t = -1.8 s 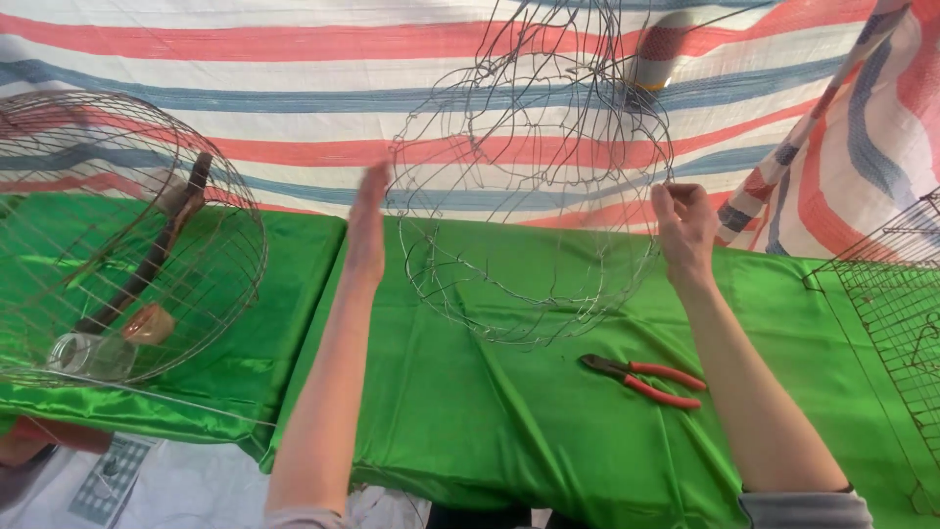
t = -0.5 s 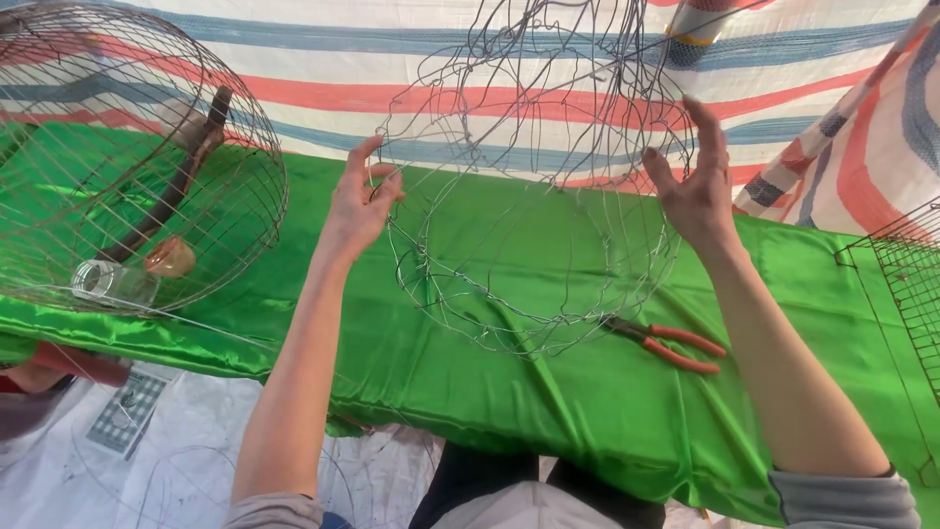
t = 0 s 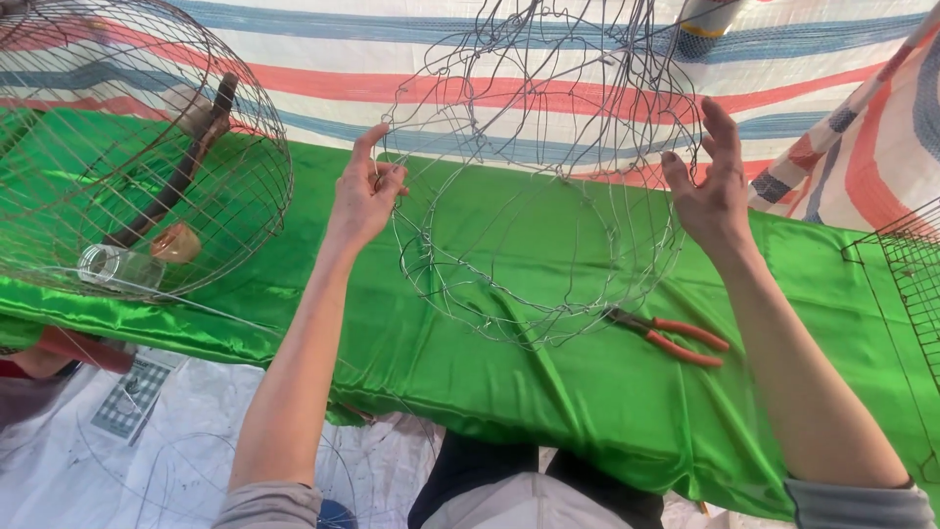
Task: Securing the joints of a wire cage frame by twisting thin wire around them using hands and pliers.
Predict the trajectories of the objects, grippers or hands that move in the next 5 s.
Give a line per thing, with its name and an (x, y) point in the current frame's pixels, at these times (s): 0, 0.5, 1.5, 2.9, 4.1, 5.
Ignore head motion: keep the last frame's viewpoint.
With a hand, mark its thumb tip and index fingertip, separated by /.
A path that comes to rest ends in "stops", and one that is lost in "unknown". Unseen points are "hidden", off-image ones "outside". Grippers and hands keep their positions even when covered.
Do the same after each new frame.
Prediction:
unfinished wire cage frame: (540, 165) (548, 169) (527, 182) (530, 158) (532, 143) (538, 141)
left hand: (400, 173)/(389, 127) (400, 169)/(386, 127) (439, 343)/(444, 339) (436, 308)/(441, 303) (447, 292)/(456, 283) (452, 281)/(453, 289)
right hand: (669, 156)/(707, 101) (679, 183)/(715, 130) (630, 232)/(639, 194) (584, 137)/(569, 136) (590, 88)/(573, 89) (613, 98)/(596, 97)

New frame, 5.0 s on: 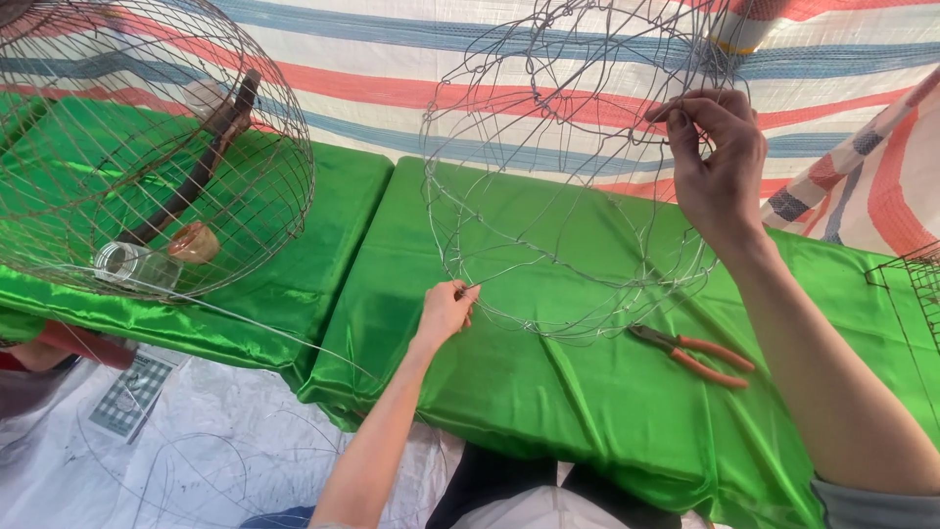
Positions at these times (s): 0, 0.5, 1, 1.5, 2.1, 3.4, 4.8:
unfinished wire cage frame: (582, 154) (583, 156) (583, 156) (589, 142) (583, 145) (575, 181) (565, 189)
left hand: (477, 291)/(477, 299) (477, 283)/(474, 303) (475, 279)/(481, 301) (478, 278)/(493, 286) (480, 288)/(511, 290) (462, 332)/(470, 325) (481, 337)/(484, 320)
right hand: (675, 116)/(657, 114) (684, 113)/(658, 115) (677, 113)/(656, 111) (697, 67)/(669, 69) (686, 67)/(662, 71) (682, 183)/(666, 177) (492, 361)/(502, 328)

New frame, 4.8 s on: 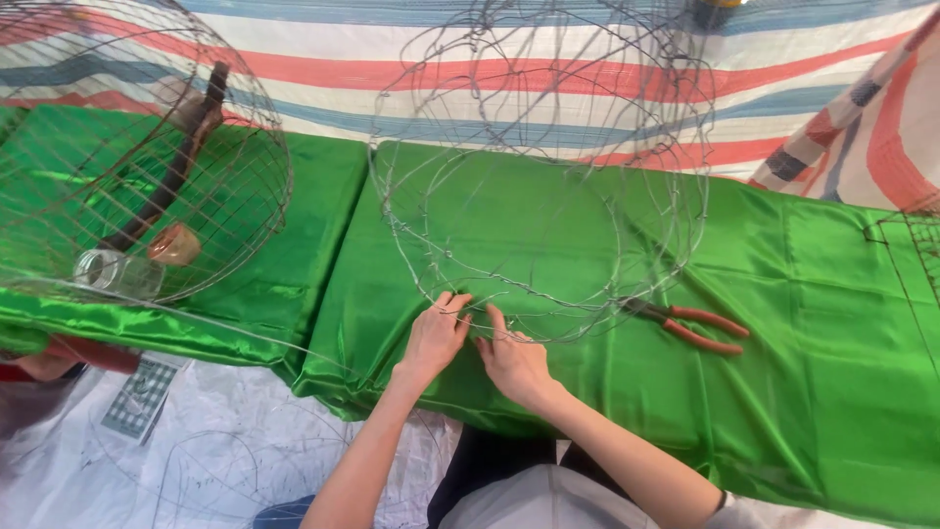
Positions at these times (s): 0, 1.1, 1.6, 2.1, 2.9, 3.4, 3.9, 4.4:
unfinished wire cage frame: (543, 162) (538, 153) (565, 136) (560, 117) (556, 140) (577, 111) (607, 93) (619, 83)
left hand: (468, 318)/(472, 301) (465, 319)/(470, 310) (453, 309)/(447, 276) (460, 275)/(468, 279) (469, 281)/(465, 307) (461, 256)/(478, 250) (498, 244)/(504, 236) (509, 236)/(514, 225)
right hand: (480, 341)/(489, 308) (470, 326)/(466, 296) (479, 304)/(475, 277) (491, 288)/(475, 275) (486, 307)/(472, 294) (509, 284)/(490, 279) (702, 350)/(715, 306) (694, 347)/(687, 307)

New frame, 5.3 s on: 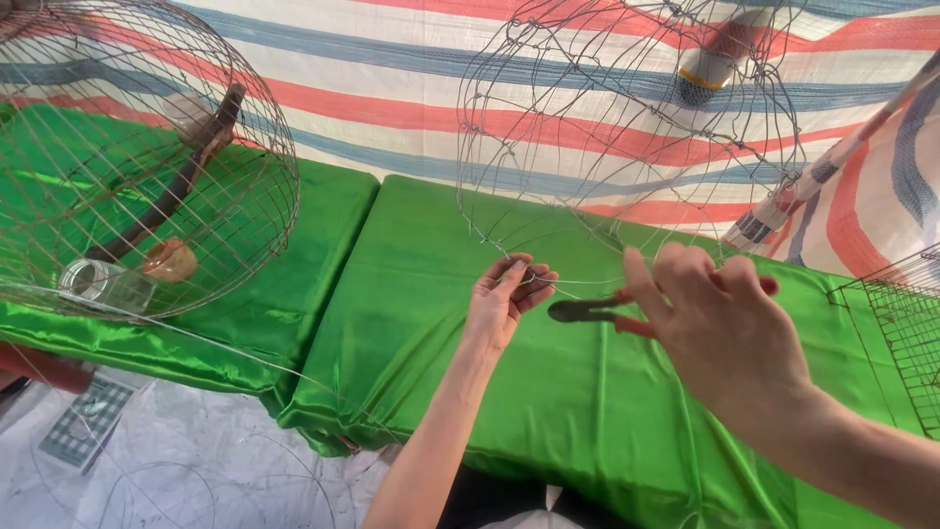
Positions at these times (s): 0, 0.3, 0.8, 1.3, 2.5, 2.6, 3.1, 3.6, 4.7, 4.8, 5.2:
unfinished wire cage frame: (627, 135) (626, 134) (622, 123) (626, 123) (627, 124) (624, 123) (610, 149) (598, 170) (597, 178) stops
red-handled pliers: (626, 310) (623, 281) (597, 243) (593, 246) (598, 303) (597, 303) (577, 331) (559, 354) (578, 383) (580, 394) (555, 363)
left hand: (525, 268)/(529, 259) (520, 266)/(526, 257) (531, 251)/(536, 243) (531, 248)/(535, 241) (527, 251)/(532, 244) (524, 254)/(528, 248) (510, 282)/(514, 276) (500, 303)/(504, 298) (501, 310)/(507, 302) stops
right hand: (677, 310)/(643, 255) (639, 310)/(650, 244) (617, 274)/(637, 199) (635, 250)/(623, 199) (586, 327)/(599, 350) (582, 332)/(593, 351) (561, 354)/(558, 355) (542, 361)/(535, 384) (561, 407)/(536, 421) (563, 418)/(540, 427) (542, 366)/(514, 376)

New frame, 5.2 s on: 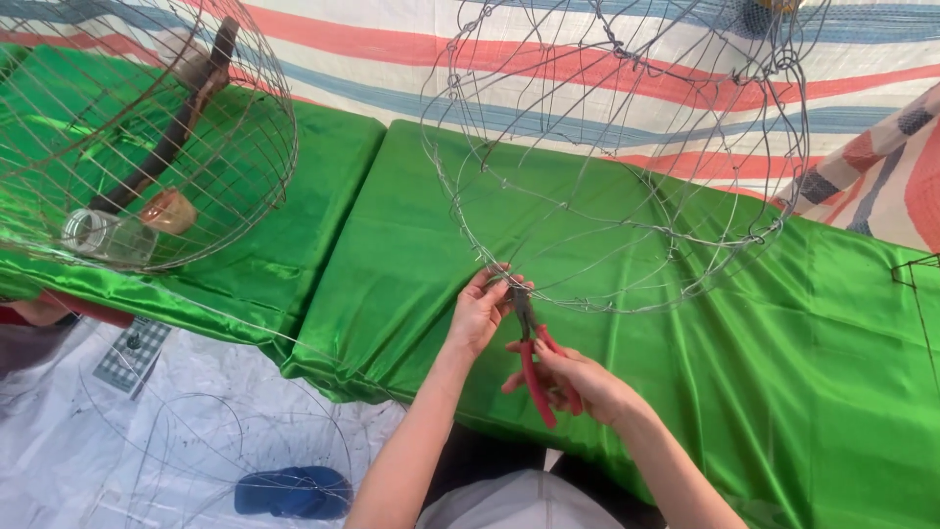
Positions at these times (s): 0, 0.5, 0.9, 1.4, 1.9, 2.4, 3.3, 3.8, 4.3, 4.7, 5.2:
unfinished wire cage frame: (617, 129) (619, 136) (616, 136) (614, 136) (619, 125) (642, 123) (629, 89) (631, 84) (632, 81) (633, 81) (639, 56)
red-handled pliers: (538, 350) (539, 346) (542, 338) (543, 342) (563, 333) (558, 326) (568, 330) (596, 292) (608, 288) (607, 262) (582, 291)
left hand: (507, 281)/(506, 263) (509, 282)/(509, 264) (509, 283)/(509, 266) (507, 281)/(507, 265) (507, 280)/(507, 270) (509, 279)/(511, 274) (511, 256)/(516, 243) (519, 245)/(517, 230) (526, 245)/(520, 228) (531, 245)/(523, 229) (530, 231)/(527, 221)
right hand: (536, 343)/(509, 349) (541, 327)/(505, 348) (545, 322)/(513, 338) (542, 321)/(511, 344) (566, 307)/(540, 333) (562, 321)/(546, 317) (557, 346)/(570, 333) (599, 313)/(613, 306) (621, 315)/(638, 300) (616, 268)/(643, 241) (579, 306)/(586, 289)

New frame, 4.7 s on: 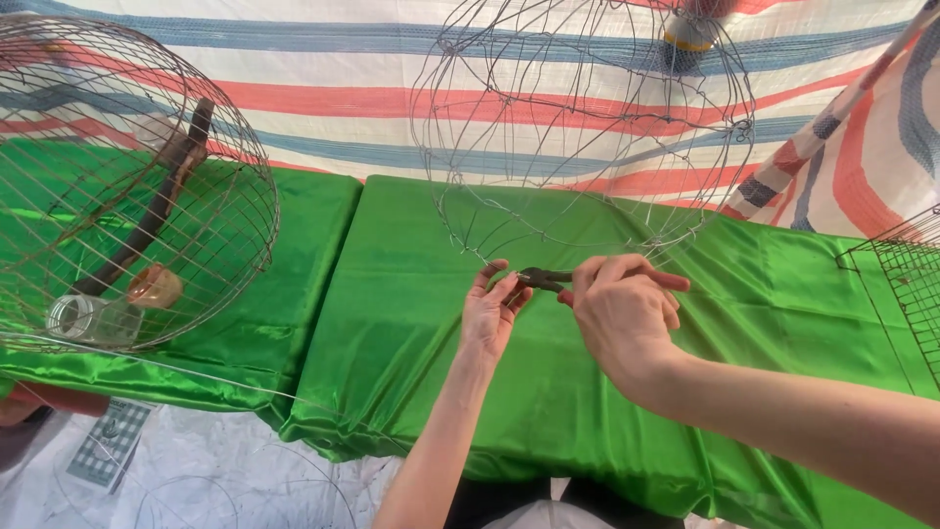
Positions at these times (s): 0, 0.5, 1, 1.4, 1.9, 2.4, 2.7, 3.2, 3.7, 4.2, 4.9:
unfinished wire cage frame: (585, 125) (586, 104) (605, 90) (605, 89) (606, 93) (603, 92) (604, 94) (602, 91) stops
red-handled pliers: (587, 285) (568, 315) (555, 255) (542, 247) (536, 243) (541, 245) (549, 250) (545, 246) (554, 256) (559, 272) (558, 254)
left hand: (515, 279)/(505, 264) (513, 265)/(509, 257) (515, 259)/(509, 247) (519, 258)/(510, 245) (520, 257)/(511, 243) (522, 261)/(511, 248) stops
right hand: (596, 290)/(617, 262) (567, 330)/(571, 313) (560, 268)/(549, 231) (553, 246)/(527, 230) (549, 231)/(522, 219) (543, 238)/(531, 221) (553, 247)/(548, 240) (549, 249)/(532, 232) (557, 252)/(550, 243) (564, 288)/(560, 292) (562, 262)/(547, 241)

